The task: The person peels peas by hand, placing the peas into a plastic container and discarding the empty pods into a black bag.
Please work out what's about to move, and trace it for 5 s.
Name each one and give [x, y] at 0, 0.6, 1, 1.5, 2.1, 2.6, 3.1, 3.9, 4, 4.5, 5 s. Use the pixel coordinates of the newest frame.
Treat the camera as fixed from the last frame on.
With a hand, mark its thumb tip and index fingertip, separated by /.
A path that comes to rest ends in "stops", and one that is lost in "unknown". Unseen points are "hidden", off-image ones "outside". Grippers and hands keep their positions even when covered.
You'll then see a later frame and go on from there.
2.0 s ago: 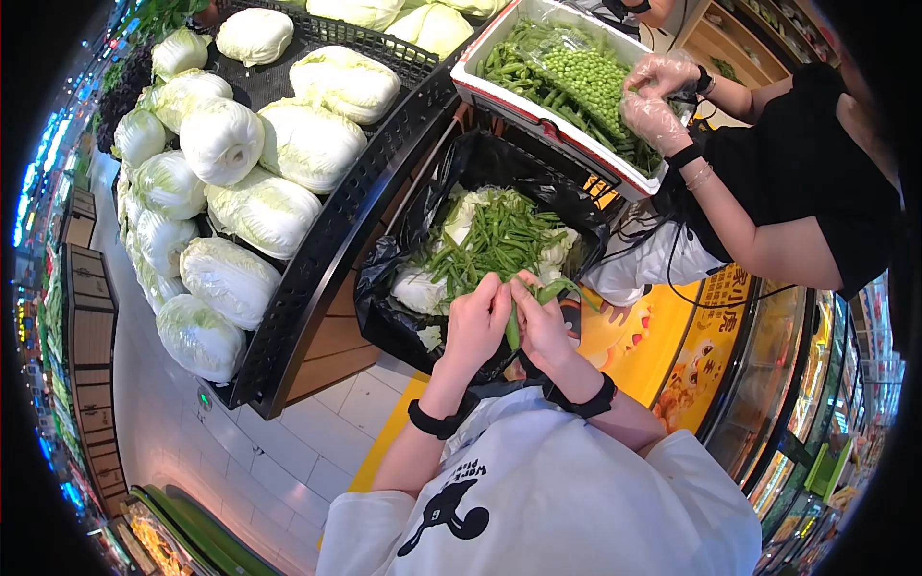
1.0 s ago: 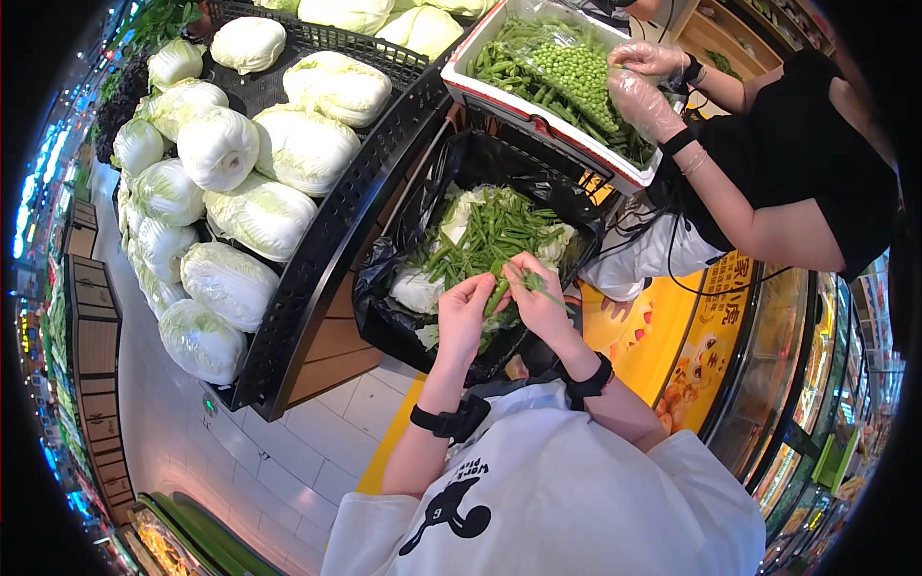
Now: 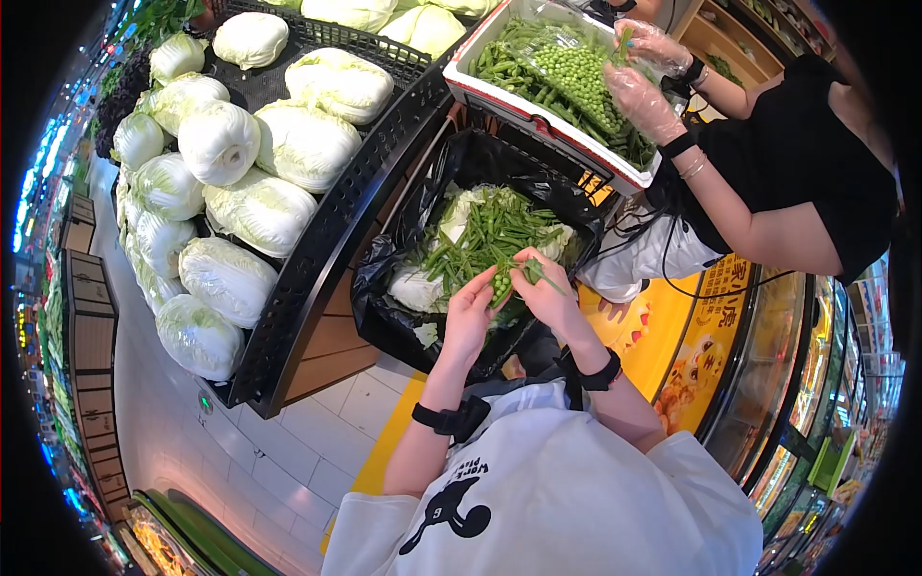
green pea pod: [501, 284] [503, 281] [502, 287] [499, 271] [495, 275] [519, 266] hidden hidden hidden hidden hidden
green pea pod: [533, 271] [531, 273] [525, 274] [519, 261] [516, 265] [549, 250] [568, 268] [587, 256] [563, 264] [474, 276] [486, 293]
small handful of shelled peas: hidden hidden hidden hidden hidden [479, 306] [472, 237] hidden hidden hidden hidden
left hand: [491, 285]/[498, 270] [499, 278]/[501, 265] [492, 284]/[500, 267] [496, 278]/[495, 262] [490, 288]/[497, 268] [481, 285]/[495, 269] [476, 212]/[488, 194] [514, 226]/[514, 212] [521, 269]/[521, 251] [456, 281]/[454, 274] [462, 300]/[457, 307]
right hand: [515, 273]/[519, 264] [513, 274]/[518, 270] [516, 275]/[520, 269] [510, 265]/[519, 258] [508, 268]/[515, 262] [532, 251]/[537, 247] [554, 275]/[558, 261] [572, 255]/[566, 254] [551, 265]/[542, 261] [488, 295]/[479, 267] [500, 274]/[501, 282]

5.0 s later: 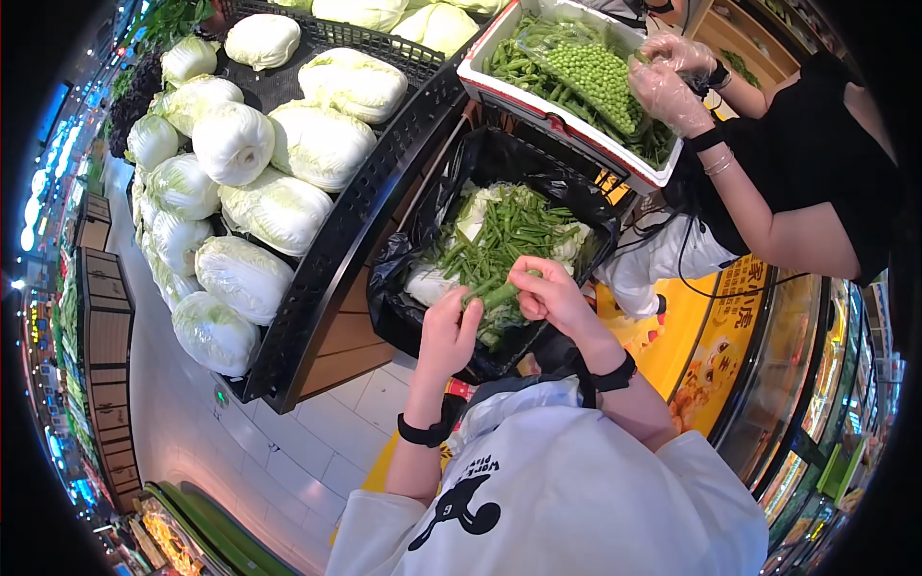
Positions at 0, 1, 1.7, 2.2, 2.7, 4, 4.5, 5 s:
green pea pod: [500, 294] [491, 295] [550, 239] [497, 272] [505, 283] [532, 281] [521, 288] [522, 289]
left hand: [475, 300]/[471, 307] [487, 292]/[475, 299] [504, 317]/[478, 325] [502, 269]/[498, 284] [504, 273]/[499, 285] [526, 289]/[523, 289] [506, 279]/[519, 289] [506, 274]/[517, 287]
right hand: [514, 275]/[515, 282] [501, 303]/[508, 310] [558, 236]/[544, 246] [511, 283]/[513, 297] [516, 281]/[508, 296] [534, 272]/[538, 284] [524, 286]/[528, 280] [516, 300]/[511, 281]

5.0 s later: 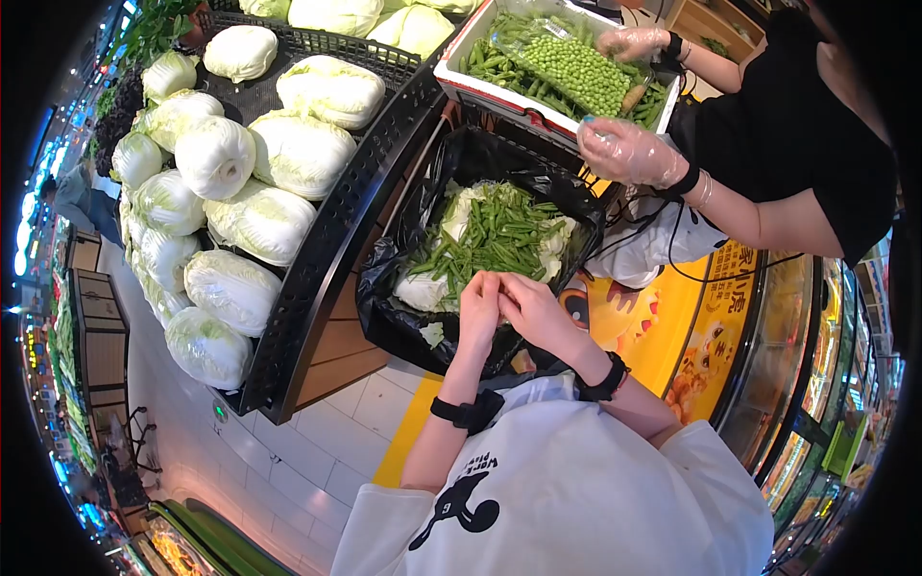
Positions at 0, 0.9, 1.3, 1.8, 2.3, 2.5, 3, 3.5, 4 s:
green pea pod: [507, 286] [508, 289] [514, 286] [508, 268] hidden hidden hidden hidden hidden
small handful of shelled peas: hidden hidden hidden [496, 300] [460, 290] [456, 257] hidden hidden hidden
left hand: [490, 272]/[502, 285] [501, 275]/[509, 268] [508, 268]/[518, 272] [502, 279]/[508, 270] [457, 267]/[477, 255] [458, 229]/[470, 226] outside [504, 41]/[483, 25] [460, 111]/[423, 89]
right hand: [501, 297]/[496, 279] [515, 279]/[520, 273] [517, 274]/[526, 280] [519, 264]/[525, 270] [531, 244]/[527, 226] [539, 267]/[529, 243] [608, 279]/[600, 262] [577, 236]/[565, 229] [537, 240]/[521, 229]

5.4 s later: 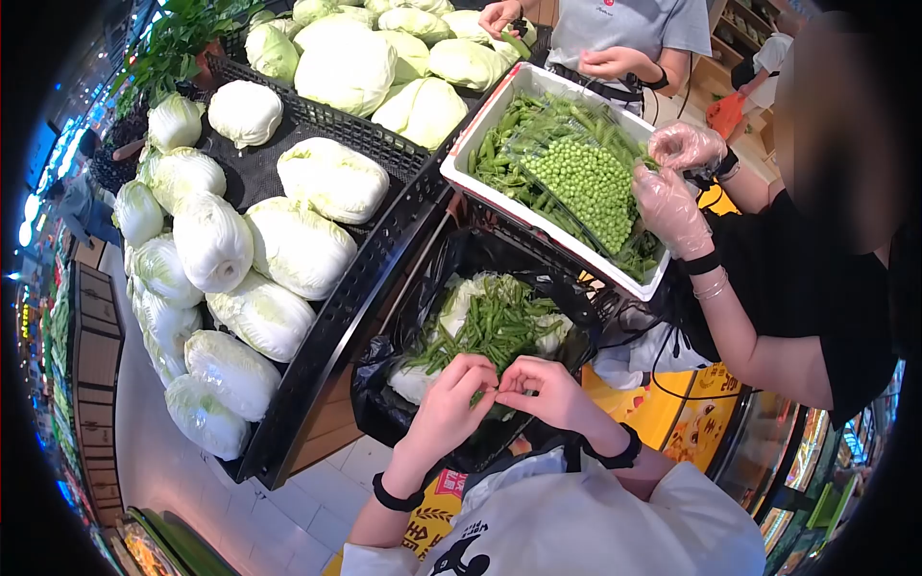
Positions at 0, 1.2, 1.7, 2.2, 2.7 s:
green pea pod: hidden hidden hidden [516, 158] [485, 146]
left hand: [493, 392]/[490, 384] [533, 201]/[513, 172] [535, 212]/[518, 170] [513, 178]/[516, 151] [494, 151]/[492, 144]
right hand: [502, 400]/[504, 392] [616, 367]/[613, 361] [626, 349]/[615, 351] [614, 353]/[603, 353] [602, 354]/[591, 354]

